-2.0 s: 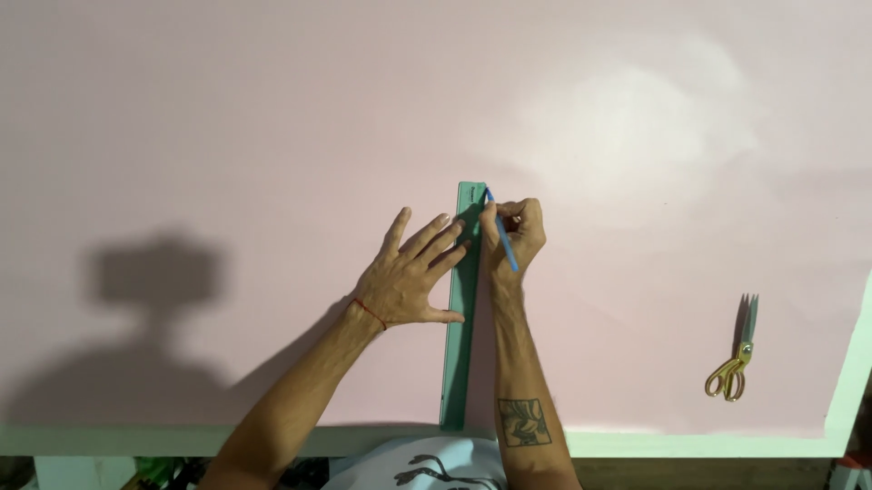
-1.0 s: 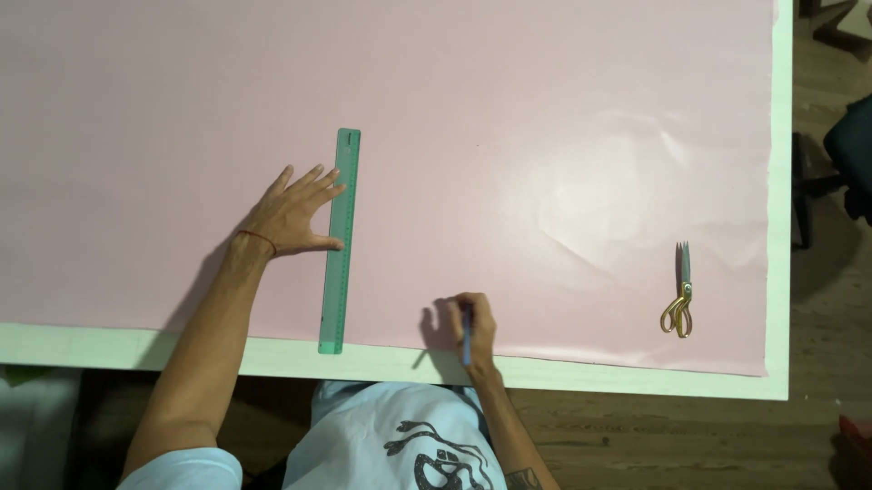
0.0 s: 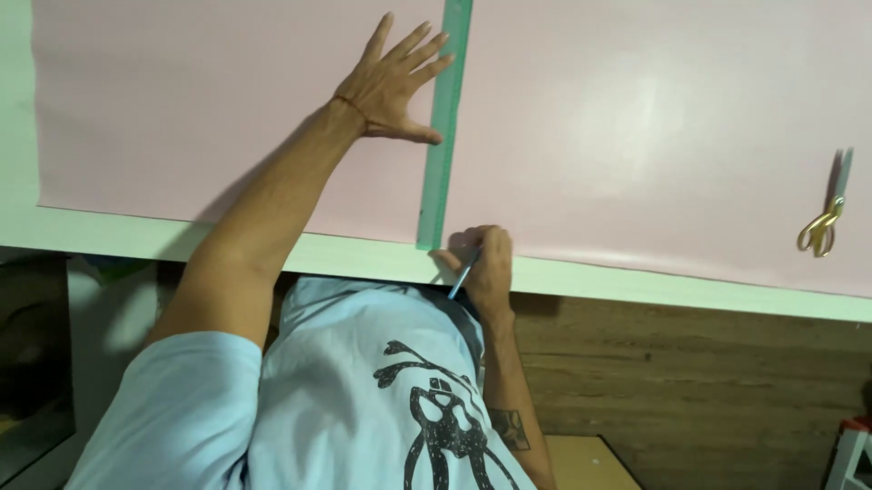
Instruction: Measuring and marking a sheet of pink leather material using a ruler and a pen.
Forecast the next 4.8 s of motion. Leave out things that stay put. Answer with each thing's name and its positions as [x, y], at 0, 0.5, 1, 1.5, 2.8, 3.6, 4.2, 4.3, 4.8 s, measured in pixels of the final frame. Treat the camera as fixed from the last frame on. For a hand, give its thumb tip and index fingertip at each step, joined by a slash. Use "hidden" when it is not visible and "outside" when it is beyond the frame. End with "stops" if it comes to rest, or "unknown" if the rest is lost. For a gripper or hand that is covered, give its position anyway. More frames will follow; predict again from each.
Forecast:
green plastic ruler: [444, 118] [456, 112] [443, 152] [439, 173] [444, 165] [310, 158] [260, 121] [259, 119] [254, 116]
blue pen: [465, 272] [494, 269] [534, 147] [489, 104] [491, 97] [486, 204] [307, 285] stops
left hand: [439, 152]/[448, 60] [452, 147]/[458, 53] [436, 182]/[446, 97] [435, 203]/[441, 120] [439, 200]/[446, 122] [310, 185]/[306, 94] [255, 160]/[259, 60] stops
right hand: [434, 257]/[468, 240] [461, 247]/[491, 235] [519, 117]/[527, 123] [473, 75]/[484, 89] [482, 60]/[490, 80] [469, 167]/[467, 163] [279, 271]/[311, 246] stops

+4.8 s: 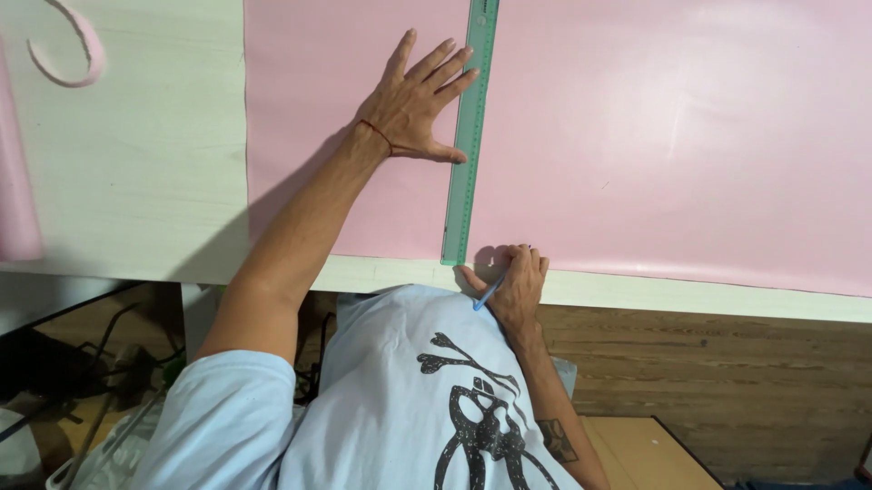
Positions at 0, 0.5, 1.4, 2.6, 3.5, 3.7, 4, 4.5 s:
green plastic ruler: [469, 127] [481, 123] [481, 153] [473, 158] [279, 134] [275, 120] stops
blue pen: [493, 284] [544, 275] [535, 75] [534, 77] [514, 177] [503, 200] stops
left hand: [464, 172]/[471, 72] [473, 170]/[483, 65] [473, 193]/[481, 102] [468, 195]/[474, 101] [276, 175]/[275, 68] [267, 164]/[272, 56] stops
right hand: [463, 271]/[504, 254] [539, 240]/[550, 235] [522, 44]/[533, 62] [522, 45]/[530, 68] [492, 139]/[490, 133] [487, 160]/[485, 156] [489, 170]/[485, 164] [490, 172]/[489, 164]

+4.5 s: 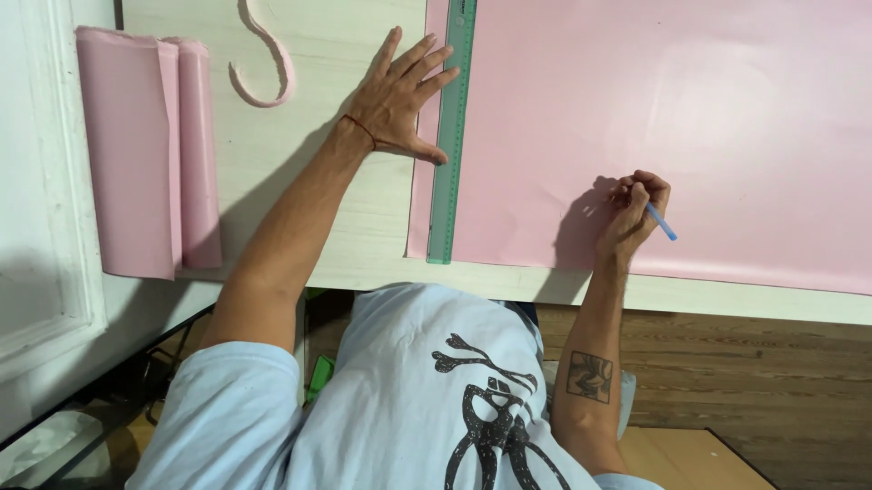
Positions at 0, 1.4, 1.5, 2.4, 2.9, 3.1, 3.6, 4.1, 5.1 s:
green plastic ruler: [451, 128] [437, 129] [438, 128] [436, 130] [439, 143] [436, 146] [526, 186] [668, 189] outside
blue pen: [653, 212] [493, 51] [494, 51] [493, 53] [558, 151] [583, 236] [637, 337] [688, 454] outside
left hand: [443, 175]/[452, 70] [428, 173]/[439, 84] [427, 172]/[438, 84] [427, 171]/[438, 83] [429, 169]/[438, 88] [431, 175]/[431, 95] [496, 233]/[490, 170] [633, 270]/[629, 207] outside
right hand: [641, 184]/[639, 177] [479, 22]/[489, 37] [479, 22]/[490, 38] [481, 24]/[490, 42] [558, 121]/[534, 117] [592, 213]/[557, 208] [646, 316]/[624, 302] [688, 426]/[680, 414] outside

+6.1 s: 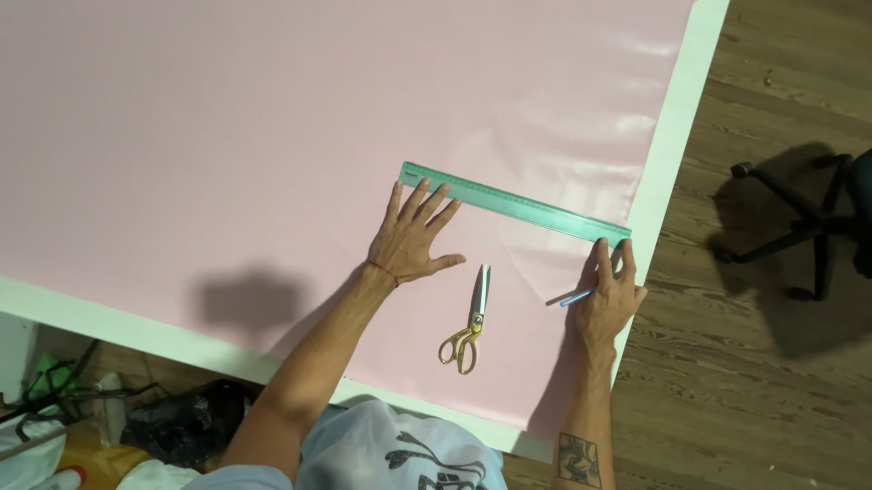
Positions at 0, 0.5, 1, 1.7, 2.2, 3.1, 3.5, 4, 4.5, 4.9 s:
green plastic ruler: [515, 207] [519, 205] [520, 201] [520, 200] [521, 201] [524, 208] [459, 210] [346, 188] [346, 176] [342, 174]
blue pen: [580, 295] [586, 296] [586, 292] [539, 179] [455, 147] [801, 299] [611, 297] [456, 269] [436, 257] [428, 259]
left hand: [465, 260]/[457, 198] [468, 266]/[460, 197] [469, 262]/[460, 193] [469, 259]/[461, 194] [469, 259]/[456, 200] [474, 266]/[467, 200] [413, 262]/[402, 206] [296, 231]/[281, 179] [296, 225]/[290, 170] [295, 229]/[289, 171]
right hand: [594, 259]/[604, 241] [600, 259]/[611, 239] [604, 259]/[613, 236] [514, 160]/[521, 155] [426, 152]/[434, 149] [766, 269]/[768, 269] [607, 274]/[598, 258] [464, 245]/[459, 223] [448, 236]/[451, 210] [442, 236]/[440, 209]

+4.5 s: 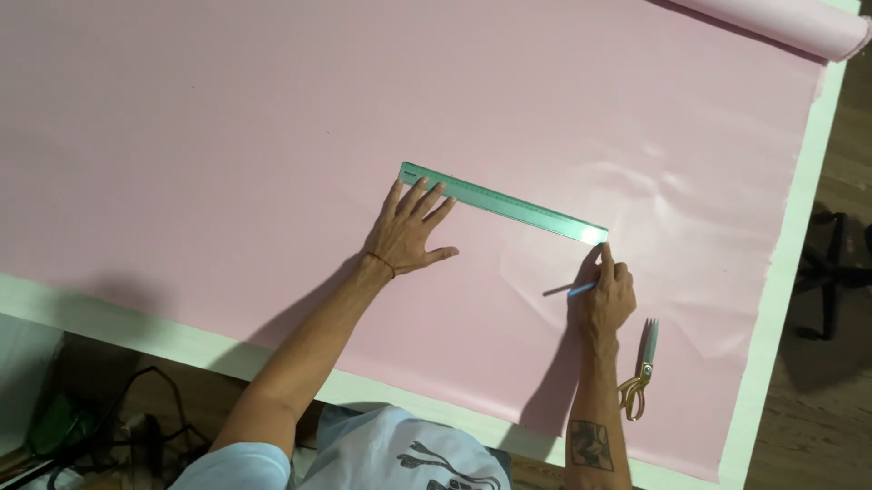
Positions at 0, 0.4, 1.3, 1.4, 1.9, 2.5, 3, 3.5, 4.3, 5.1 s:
green plastic ruler: [504, 204] [503, 203] [507, 200] [506, 199] [506, 201] [504, 203] [504, 200] [502, 208] [509, 201] [407, 199]
blue pen: [586, 287] [585, 290] [591, 289] [590, 291] [586, 294] [585, 294] [596, 258] [486, 170] [673, 230] [503, 293]
left hand: [457, 252]/[451, 197] [455, 255]/[449, 197] [459, 252]/[451, 193] [459, 252]/[451, 193] [458, 253]/[451, 193] [457, 253]/[450, 193] [456, 252]/[449, 192] [451, 256]/[445, 199] [463, 256]/[455, 194] [355, 248]/[348, 193]
right hand: [599, 267]/[605, 243] [600, 268]/[602, 242] [602, 265]/[614, 240] [602, 266]/[612, 241] [600, 268]/[609, 246] [598, 268]/[608, 248] [587, 230]/[589, 232] [459, 170]/[467, 169] [642, 227]/[649, 224] [515, 271]/[513, 251]

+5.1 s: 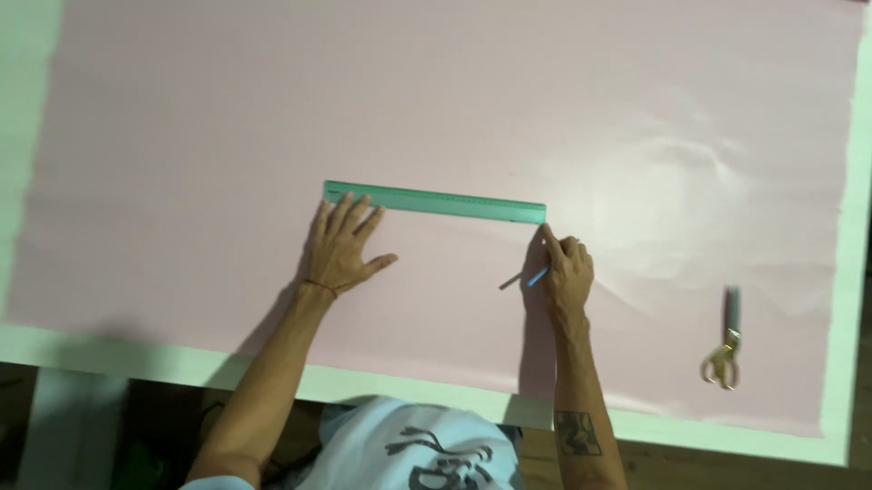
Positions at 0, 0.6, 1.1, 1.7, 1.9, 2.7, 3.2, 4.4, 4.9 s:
blue pen: [542, 274] [519, 275] [514, 275] [523, 279] [523, 242] [424, 180] [492, 183] [528, 271] [524, 281]
right hand: [550, 251]/[544, 231] [529, 257]/[531, 234] [523, 252]/[528, 228] [530, 251]/[537, 232] [520, 219]/[521, 217] [402, 182]/[408, 181] [470, 189]/[476, 186] [542, 249]/[536, 225] [534, 258]/[534, 230]

